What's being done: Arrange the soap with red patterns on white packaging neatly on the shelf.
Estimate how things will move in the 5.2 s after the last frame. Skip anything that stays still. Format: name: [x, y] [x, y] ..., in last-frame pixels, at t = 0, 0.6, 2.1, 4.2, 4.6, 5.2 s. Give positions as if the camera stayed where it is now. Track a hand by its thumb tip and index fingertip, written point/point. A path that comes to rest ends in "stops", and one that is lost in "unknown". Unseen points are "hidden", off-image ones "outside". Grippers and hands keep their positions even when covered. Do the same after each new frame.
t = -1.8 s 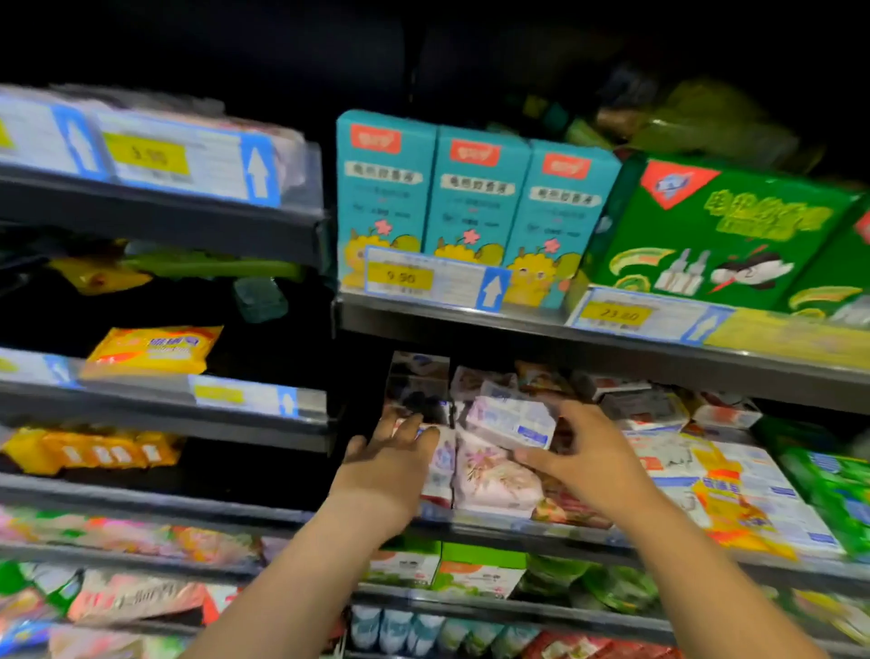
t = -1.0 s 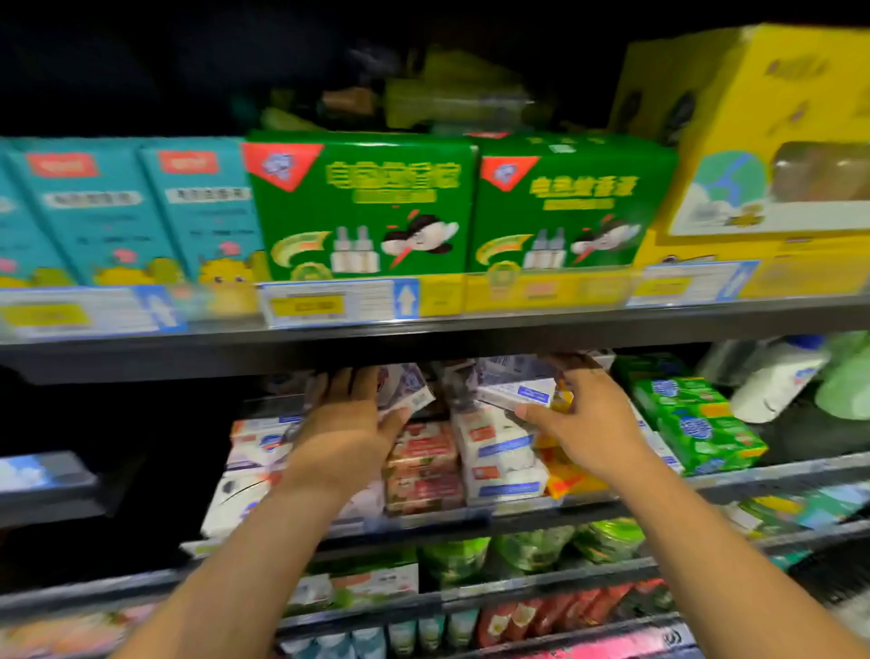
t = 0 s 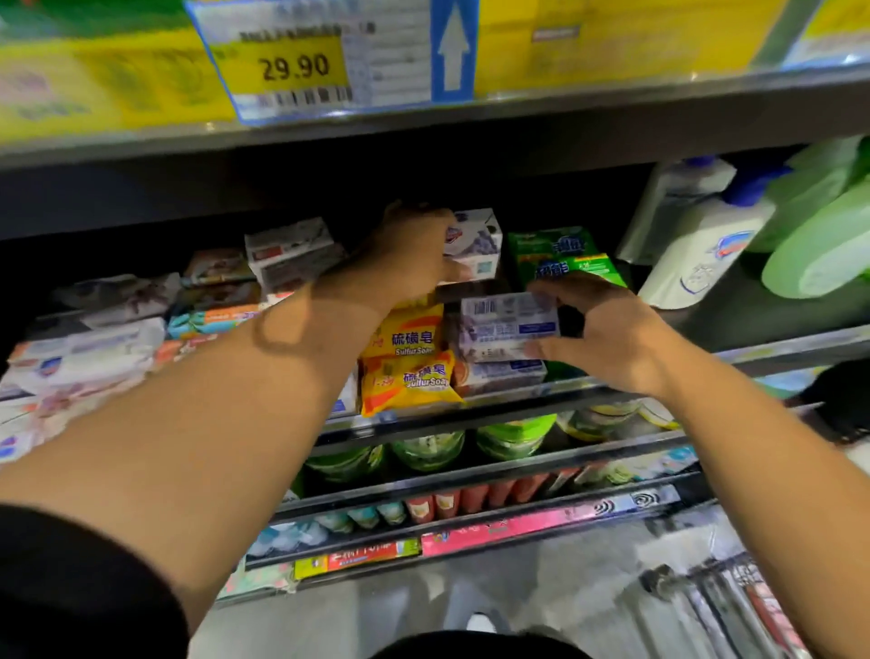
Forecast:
white and lavender soap box: [508, 326] [490, 307] [468, 291] stops
white soap box with barcode: outside outside outside outside outside [21, 334]
left hand: [467, 266]/[450, 215] [420, 244]/[420, 233] [278, 249]/[279, 259] [6, 408]/[11, 379] [9, 394]/[16, 373] [67, 333]/[60, 327]
right hand: [523, 342]/[526, 277] [504, 325]/[507, 257] [396, 310]/[386, 271] unknown

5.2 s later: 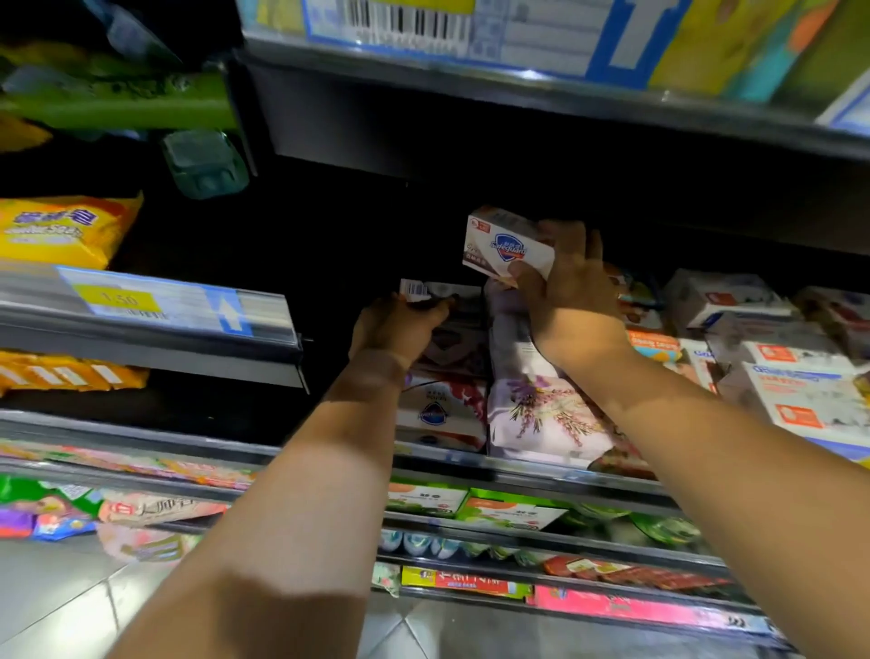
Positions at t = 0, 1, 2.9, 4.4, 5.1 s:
white and beige soap box: [507, 249] [703, 307] outside stops
white soap box with barcode: [442, 300] [583, 289] outside outside outside
white and lavender soap box: hidden hidden hidden [538, 367] [440, 359]
left hand: [443, 305]/[415, 293] [583, 269]/[523, 245] outside [654, 406]/[615, 374] [426, 406]/[403, 395]
right hand: [519, 263]/[549, 228] [743, 317]/[791, 283] outside outside/[861, 355] [469, 387]/[451, 339]

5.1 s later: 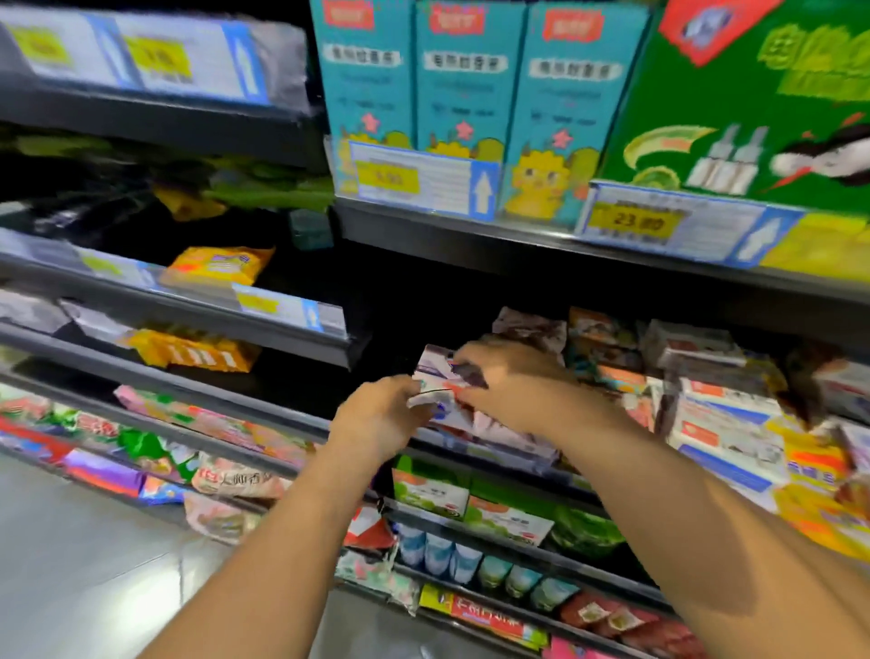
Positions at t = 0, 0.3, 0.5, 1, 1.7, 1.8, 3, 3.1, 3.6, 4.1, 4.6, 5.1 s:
white and lavender soap box: [442, 367] [437, 364] [439, 362] [443, 345] [523, 321] [537, 328] outside outside outside outside outside outside
white soap box with red pattern: [442, 408] [442, 408] [442, 408] [441, 405] [448, 408] [446, 406] [794, 397] [853, 408] outside outside stops
left hand: [431, 402]/[418, 395] [435, 407]/[395, 378] [439, 406]/[402, 372] [432, 403]/[408, 379] [447, 425]/[444, 368] [445, 418]/[443, 378] [818, 424]/[775, 352] outside/[826, 358] outside [832, 410]/[780, 392] [589, 369]/[551, 357] [547, 373]/[515, 344]
right hand: [460, 389]/[453, 355] [449, 406]/[449, 360] [450, 408]/[448, 353] [448, 383]/[464, 324] [505, 350]/[534, 348] [522, 363]/[543, 337] outside outside outside outside outside/[865, 432] [729, 465]/[710, 406]

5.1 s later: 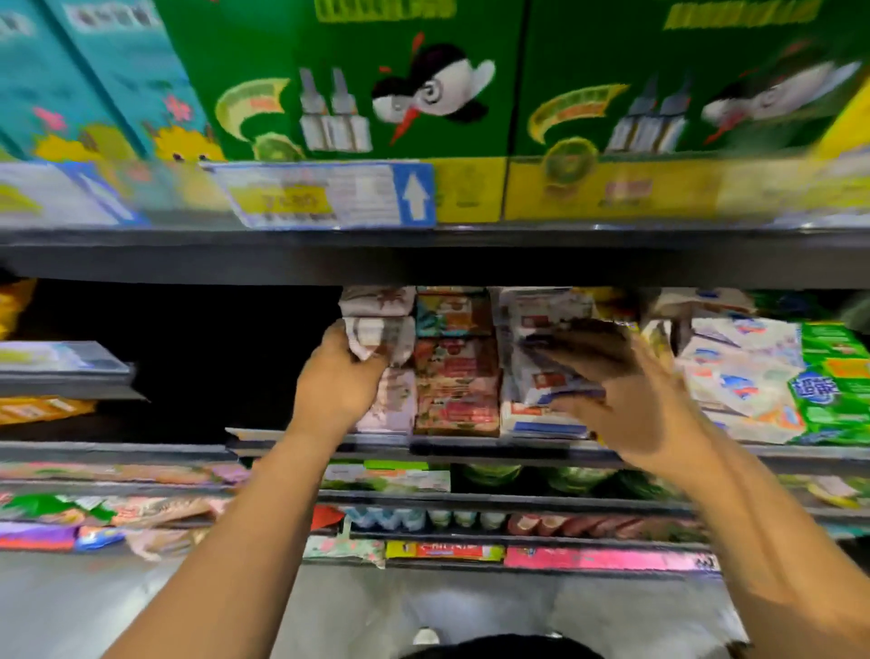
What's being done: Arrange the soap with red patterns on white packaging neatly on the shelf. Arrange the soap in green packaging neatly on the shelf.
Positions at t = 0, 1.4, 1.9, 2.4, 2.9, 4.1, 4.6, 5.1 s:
green soap pack: [835, 401] [830, 406] [824, 400] outside outside outside outside outside
left hand: [388, 342]/[356, 318] [822, 378]/[825, 332] [838, 412]/[806, 320] [822, 401]/[793, 313] outside outside outside outside
right hand: [547, 397]/[529, 342] outside [841, 433]/[854, 377] outside outside outside outside outside

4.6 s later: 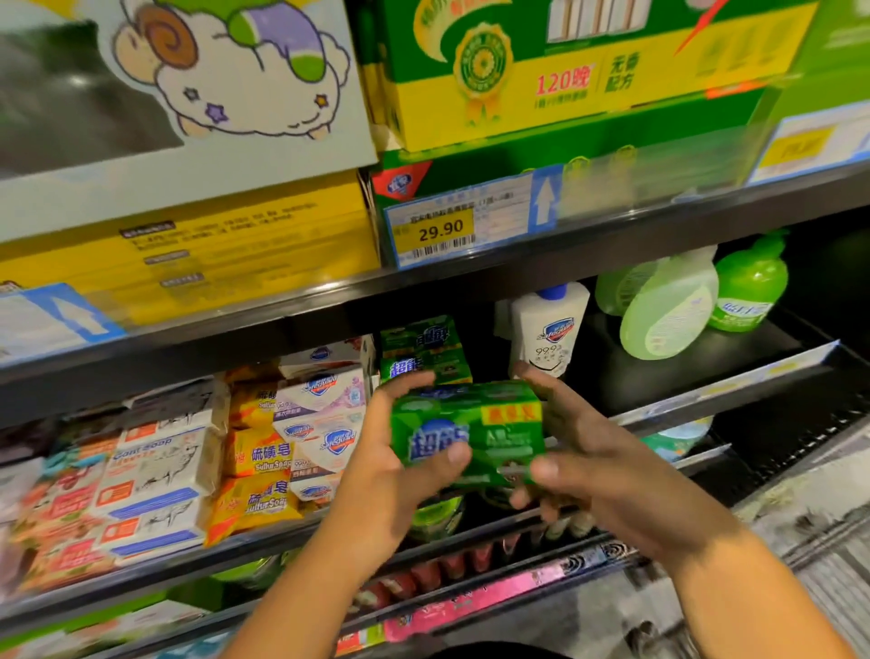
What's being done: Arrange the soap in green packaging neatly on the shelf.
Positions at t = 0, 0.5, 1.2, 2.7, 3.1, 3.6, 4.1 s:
green soap pack: [468, 435] [494, 436] [531, 473] [448, 433] [305, 452] outside outside
left hand: [486, 464]/[442, 378] [489, 500]/[453, 377] [516, 545]/[466, 420] [470, 512]/[463, 368] [280, 523]/[257, 408] outside outside
right hand: [531, 492]/[510, 367] [510, 494]/[524, 367] [524, 532]/[564, 318] [471, 459]/[474, 408] [314, 407]/[321, 355] outside/[23, 503] outside

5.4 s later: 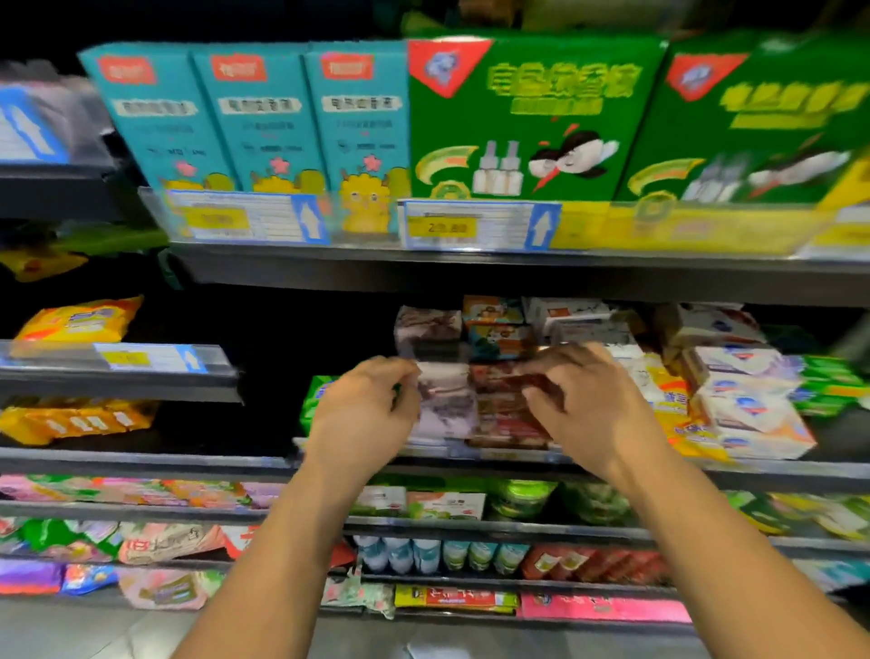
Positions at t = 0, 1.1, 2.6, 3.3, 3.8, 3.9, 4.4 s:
green soap pack: [825, 385] [788, 380] outside outside outside outside outside
left hand: [409, 382]/[411, 375] [797, 404]/[751, 372] outside outside outside outside outside
right hand: [521, 383]/[525, 381] [823, 413]/[828, 371] outside outside outside outside outside

